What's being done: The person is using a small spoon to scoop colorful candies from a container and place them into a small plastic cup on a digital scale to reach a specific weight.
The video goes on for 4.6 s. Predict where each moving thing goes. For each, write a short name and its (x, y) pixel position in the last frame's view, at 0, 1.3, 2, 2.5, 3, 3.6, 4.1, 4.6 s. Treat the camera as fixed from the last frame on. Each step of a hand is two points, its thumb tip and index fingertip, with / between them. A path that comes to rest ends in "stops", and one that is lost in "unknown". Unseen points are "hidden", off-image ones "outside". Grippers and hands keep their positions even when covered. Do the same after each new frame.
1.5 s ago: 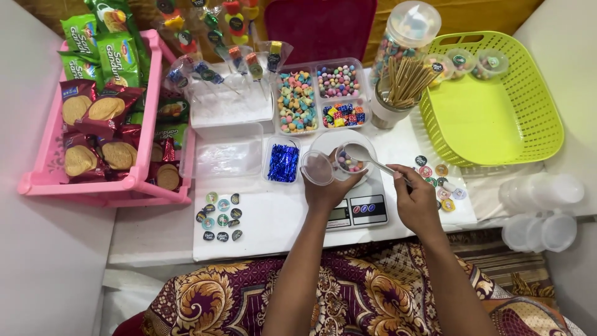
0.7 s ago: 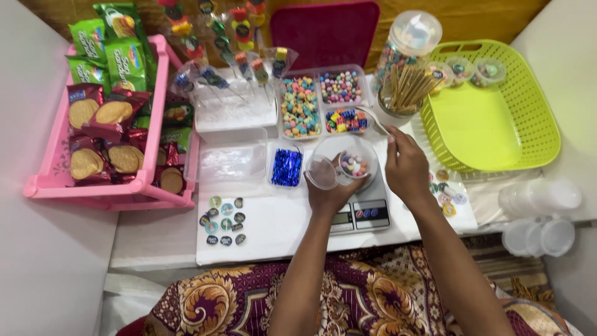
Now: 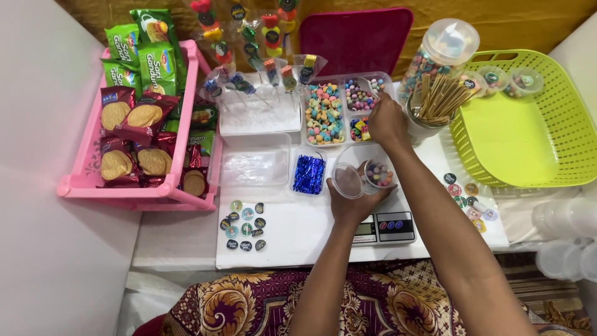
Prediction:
small white plastic spoon: (372, 93) (372, 106) (405, 177) (406, 175) (401, 182) (400, 183) (407, 147) (374, 109)
right hand: (379, 105)/(376, 99) (388, 115)/(380, 121) (432, 187)/(427, 187) (431, 188)/(429, 185) (420, 193)/(419, 186) (420, 194)/(418, 187) (422, 163)/(417, 161) (380, 121)/(381, 119)

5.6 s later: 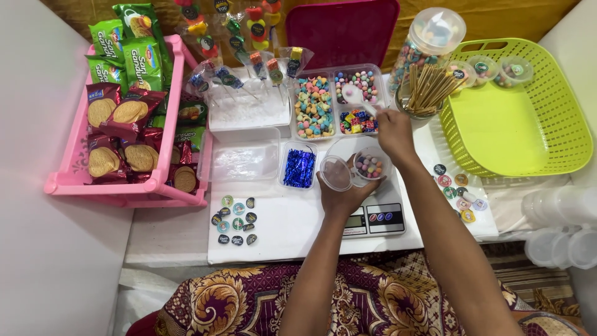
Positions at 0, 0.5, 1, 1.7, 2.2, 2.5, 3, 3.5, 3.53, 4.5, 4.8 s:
small white plastic spoon: (365, 105) (400, 156) (403, 161) (393, 171) (400, 154) (403, 150) (363, 104) (358, 100) (358, 100) (361, 105) (362, 104)
right hand: (381, 116)/(373, 120) (422, 172)/(411, 170) (423, 180)/(414, 173) (411, 182)/(413, 177) (424, 170)/(412, 163) (423, 170)/(412, 161) (375, 121)/(371, 108) (368, 107)/(362, 103) (368, 106)/(362, 103) (375, 111)/(368, 120) (377, 112)/(367, 121)

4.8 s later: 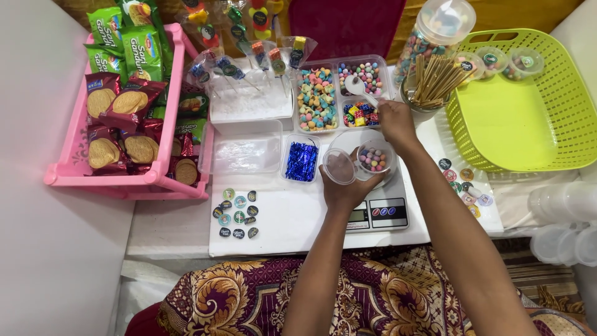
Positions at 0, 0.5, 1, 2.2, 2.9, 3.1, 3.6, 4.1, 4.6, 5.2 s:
small white plastic spoon: (368, 96) (396, 151) (402, 156) (361, 85) (371, 101) (385, 127) (397, 162) (392, 166) (393, 166) (393, 114)
right hand: (382, 104)/(373, 114) (426, 163)/(412, 171) (433, 170)/(424, 165) (365, 97)/(367, 98) (393, 112)/(380, 119) (411, 137)/(400, 146) (425, 174)/(415, 172) (419, 180)/(411, 176) (419, 178)/(411, 173) (407, 132)/(407, 125)

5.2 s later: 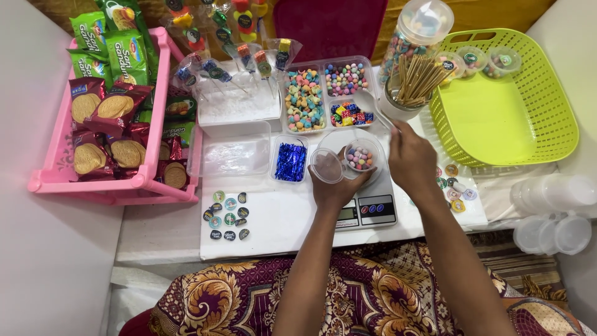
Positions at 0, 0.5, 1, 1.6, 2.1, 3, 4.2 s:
small white plastic spoon: (379, 114) (349, 83) (347, 82) (348, 83) (363, 110) (381, 165) (385, 151)
right hand: (393, 131)/(392, 125) (356, 90)/(354, 98) (356, 87)/(351, 95) (361, 90)/(353, 96) (385, 117)/(382, 135) (405, 175)/(394, 174) (409, 166)/(400, 160)

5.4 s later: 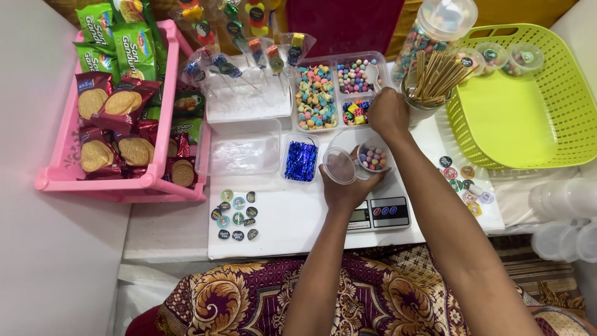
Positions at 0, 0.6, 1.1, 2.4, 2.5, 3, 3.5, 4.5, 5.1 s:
small white plastic spoon: (376, 84) (373, 85) (397, 131) (389, 166) (390, 166) (390, 165) (396, 167) stops
right hand: (382, 98)/(380, 104) (383, 96)/(374, 101) (422, 146)/(409, 158) (405, 183)/(401, 179) (406, 183)/(402, 178) (408, 183)/(404, 178) (420, 178)/(413, 174) (421, 169)/(422, 166) (413, 170)/(416, 168)

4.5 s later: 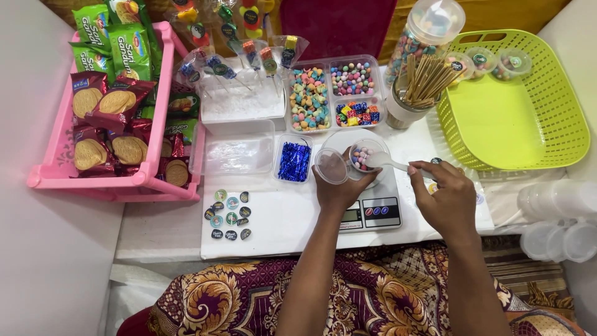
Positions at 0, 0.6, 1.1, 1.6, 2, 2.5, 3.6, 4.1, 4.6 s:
small white plastic spoon: (395, 164) (391, 167) (395, 163) (398, 164) (390, 162) (389, 161) (362, 84) (353, 86) (350, 86)
right hand: (411, 170)/(412, 167) (403, 170)/(406, 168) (408, 168)/(409, 166) (411, 169)/(413, 168) (400, 168)/(404, 166) (399, 166)/(404, 162) (369, 87)/(365, 97) (361, 89)/(360, 98) (359, 91)/(354, 99)

